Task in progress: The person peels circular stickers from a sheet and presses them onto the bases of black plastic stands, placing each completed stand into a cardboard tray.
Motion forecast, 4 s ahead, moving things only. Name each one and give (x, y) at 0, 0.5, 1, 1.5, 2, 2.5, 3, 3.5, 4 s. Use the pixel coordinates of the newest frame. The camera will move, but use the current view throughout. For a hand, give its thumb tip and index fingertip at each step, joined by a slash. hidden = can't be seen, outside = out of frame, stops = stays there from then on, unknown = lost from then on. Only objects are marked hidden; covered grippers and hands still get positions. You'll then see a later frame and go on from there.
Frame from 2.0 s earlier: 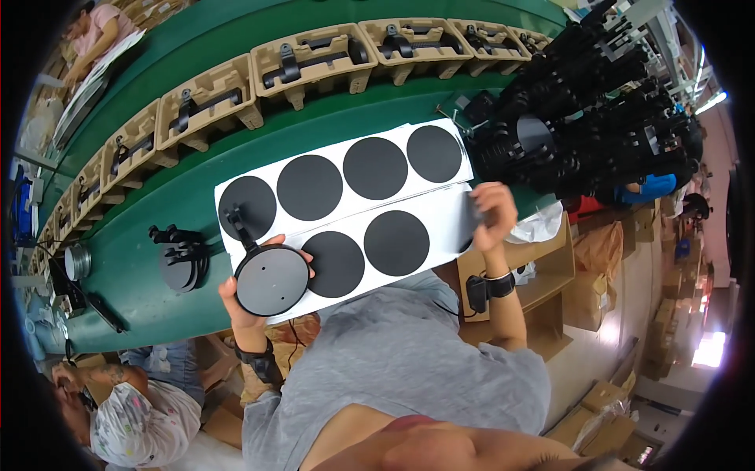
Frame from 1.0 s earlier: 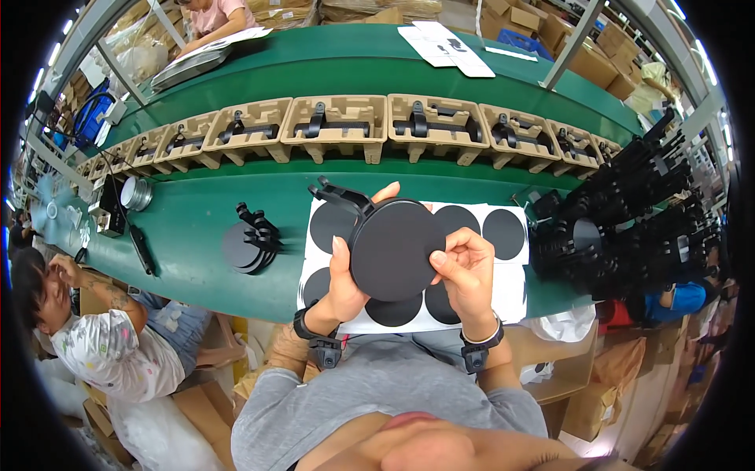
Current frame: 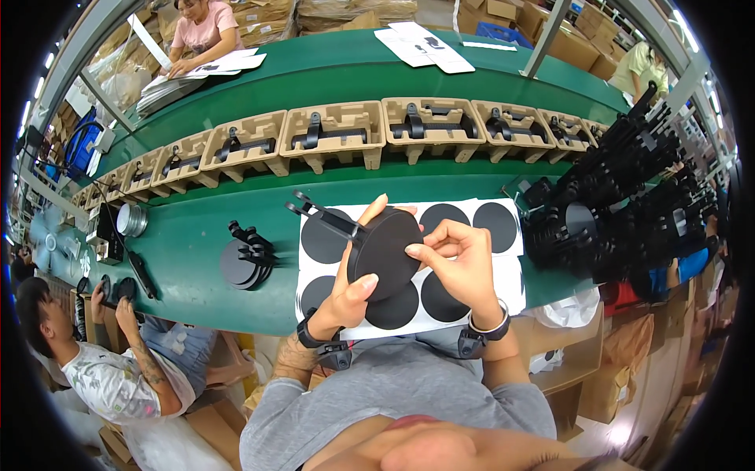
black stand with round base: (375, 248) (337, 249) (379, 110) (361, 116) (329, 116) stops
black stand with round base: (242, 260) (242, 260) (242, 260) (230, 258) (165, 281) (272, 300) (258, 290) (225, 260) (233, 260)
black circular sticker: (386, 253) (358, 244) (386, 109) hidden hidden hidden hidden hidden hidden
black circular sticker: (441, 299) (441, 299) (441, 299) (441, 299) (441, 299) (402, 311) (460, 294) (310, 260) (284, 264)
left hand: (376, 277)/(379, 192) (341, 260)/(339, 190) (190, 241)/(171, 217) (239, 281)/(217, 241) (180, 293)/(159, 262) (270, 339)/(287, 268) (258, 323)/(270, 258) (188, 262)/(244, 194) (197, 265)/(253, 192)
right hand: (411, 246)/(426, 252) (379, 288)/(367, 270) (387, 99)/(390, 84) (382, 115)/(384, 119) (391, 222)/(375, 213) (408, 300)/(388, 289) (468, 268)/(478, 274) (343, 267)/(356, 261) (315, 262)/(323, 261)

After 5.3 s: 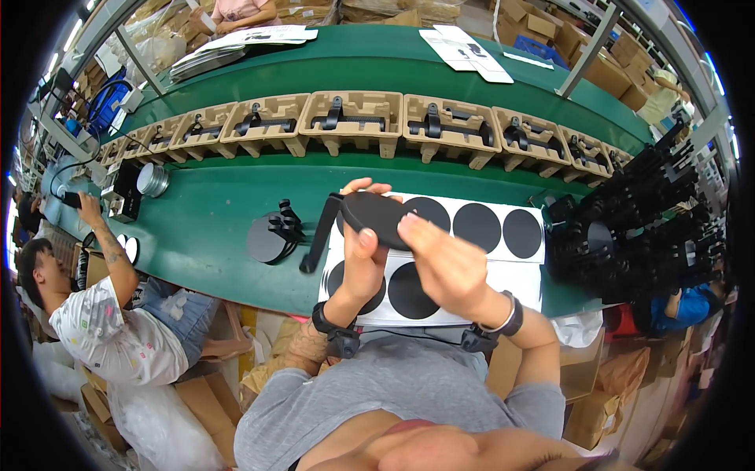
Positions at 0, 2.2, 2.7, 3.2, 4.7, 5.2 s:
black stand with round base: (363, 223) (373, 103) stops
black stand with round base: hidden (156, 213) (156, 213) (258, 214) (207, 190) (196, 195)
black circular sticker: (413, 291) (441, 263) (462, 203) (419, 209) (312, 214) (288, 211)
left hand: (357, 228)/(371, 179) (366, 244)/(366, 235) (319, 251)/(299, 227) (257, 242)/(251, 196) (228, 216)/(259, 146) (213, 217)/(227, 157)
right hand: (412, 246)/(406, 223) (426, 247)/(410, 240) (454, 187)/(470, 189) (421, 202)/(430, 196) (307, 204)/(318, 205) (282, 229)/(285, 191)

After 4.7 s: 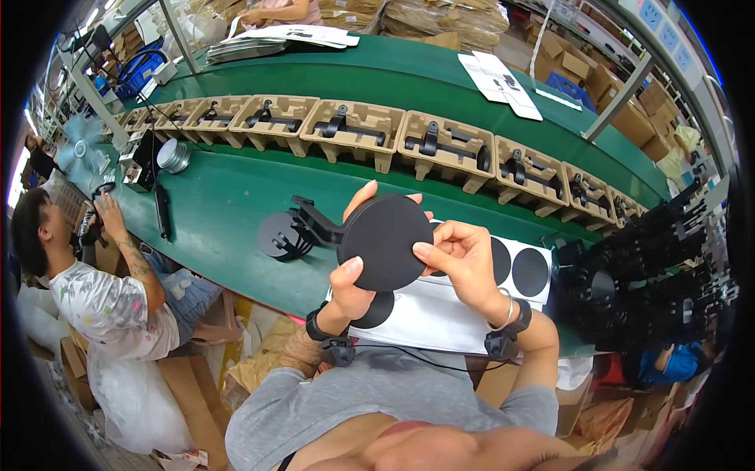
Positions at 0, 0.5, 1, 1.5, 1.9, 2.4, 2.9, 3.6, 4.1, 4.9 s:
black stand with round base: (369, 238) (340, 236) (348, 239) (344, 242) (338, 173) (373, 123) (368, 119) stops
black circular sticker: (385, 243) (357, 237) (377, 233) (373, 232) (361, 171) hidden hidden hidden hidden hidden
black circular sticker: (373, 306) (373, 306) (373, 306) (373, 306) (373, 306) (373, 306) (373, 306) (284, 282) (285, 270) (175, 239)
left hand: (355, 258)/(375, 177) (325, 251)/(327, 177) (354, 235)/(342, 212) (344, 233)/(340, 219) (329, 212)/(319, 188) (320, 302)/(322, 269) (338, 313)/(329, 272) (320, 298)/(307, 267) (333, 288)/(325, 258) (207, 237)/(215, 251)
right hand: (419, 247)/(428, 249) (386, 267)/(404, 233) (435, 242)/(410, 236) (424, 235)/(404, 224) (383, 166)/(385, 145) (390, 126)/(394, 128) (330, 173)/(353, 141) (301, 254)/(302, 237) (315, 239)/(314, 223) (300, 252)/(295, 238)

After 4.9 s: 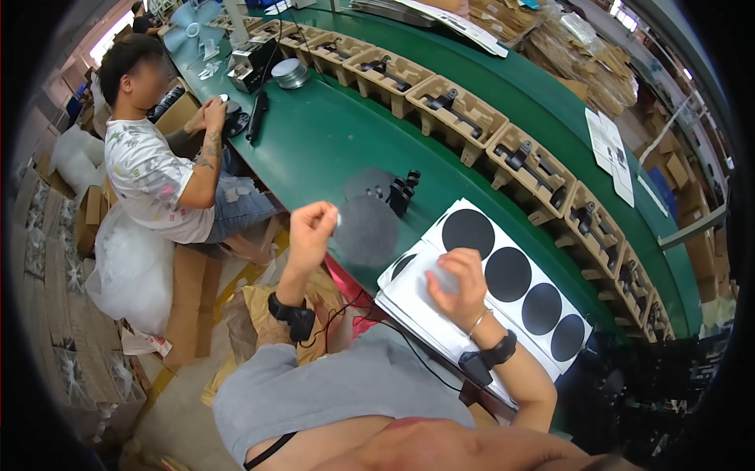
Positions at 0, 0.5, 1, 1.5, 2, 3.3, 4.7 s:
black stand with round base: (370, 191) (370, 191) (342, 181) (386, 200) (394, 201) (377, 198) (461, 130)
black circular sticker: (366, 232) (395, 249) (412, 239) (409, 190) (396, 185) (363, 131) hidden
white sticker backing sheet: (459, 330) (459, 330) (459, 330) (459, 330) (459, 330) (459, 330) (386, 297)
left hand: (337, 209)/(337, 227) (341, 196)/(344, 168) (344, 205)/(348, 159) (334, 190)/(396, 148) (346, 195)/(412, 143) (370, 188)/(374, 179) (342, 277)/(365, 261)
right hand: (430, 274)/(441, 264) (418, 273)/(419, 269) (415, 260)/(413, 257) (445, 241)/(451, 234) (439, 235)/(449, 235) (429, 228)/(417, 204) (354, 350)/(395, 317)

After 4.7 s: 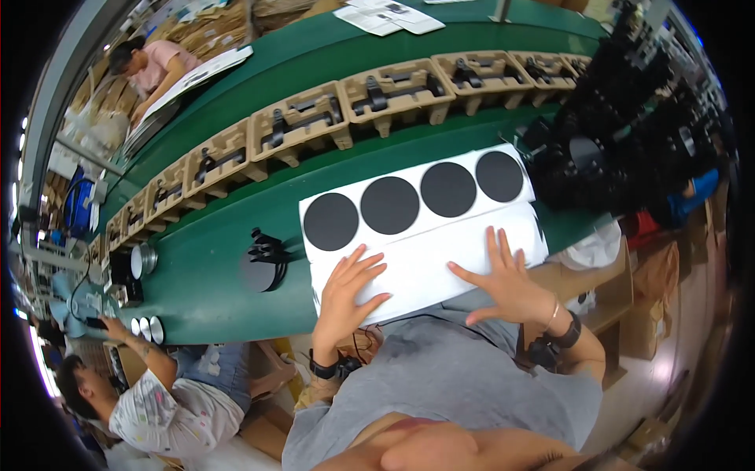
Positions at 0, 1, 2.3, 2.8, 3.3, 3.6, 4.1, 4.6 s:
black stand with round base: (260, 268) (241, 272) (306, 282) (312, 252) (311, 257) (304, 266) (283, 282) (246, 295)
black circular sticker: hidden (482, 263) (584, 218) (392, 232) (388, 230) (389, 232) (381, 238) (353, 238)
white sticker backing sheet: (427, 266) (588, 262) stops
left hand: (389, 298)/(386, 268) (252, 287)/(233, 258) (284, 292)/(301, 243) (258, 253)/(319, 185) (264, 259)/(310, 187) (261, 269)/(307, 190) (304, 301)/(304, 194) (260, 298)/(273, 208)
right hand: (463, 322)/(453, 269) (602, 247)/(602, 244) (599, 218)/(598, 212) (414, 233)/(418, 223) (404, 235)/(405, 225) (403, 238)/(402, 229) (387, 246)/(389, 239) (348, 287)/(337, 265)

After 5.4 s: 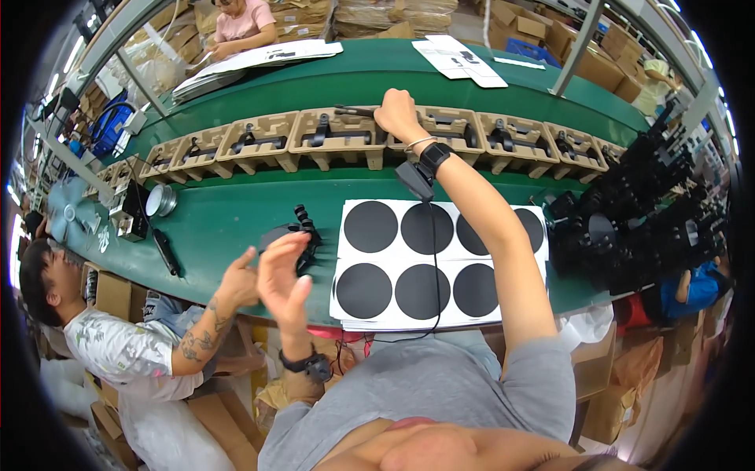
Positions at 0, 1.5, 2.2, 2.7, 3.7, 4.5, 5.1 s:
black stand with round base: (372, 114) (338, 127) stops
black stand with round base: hidden (330, 292) (311, 290) (314, 259) (313, 272) (272, 241) (288, 119)
black circular sticker: (475, 290) (447, 301) (459, 299) (402, 265) (353, 269) (306, 233) hidden
left hand: (308, 278)/(293, 243) (331, 325)/(332, 249) (308, 311)/(313, 248) (259, 256)/(317, 202) (302, 289)/(328, 202) (267, 262)/(292, 203) (253, 317)/(243, 281)
right hand: (383, 109)/(383, 99) (441, 275)/(435, 275) (454, 271)/(458, 276) (416, 277)/(433, 269) (370, 281)/(383, 278) (321, 252)/(306, 236) (288, 119)/(297, 115)

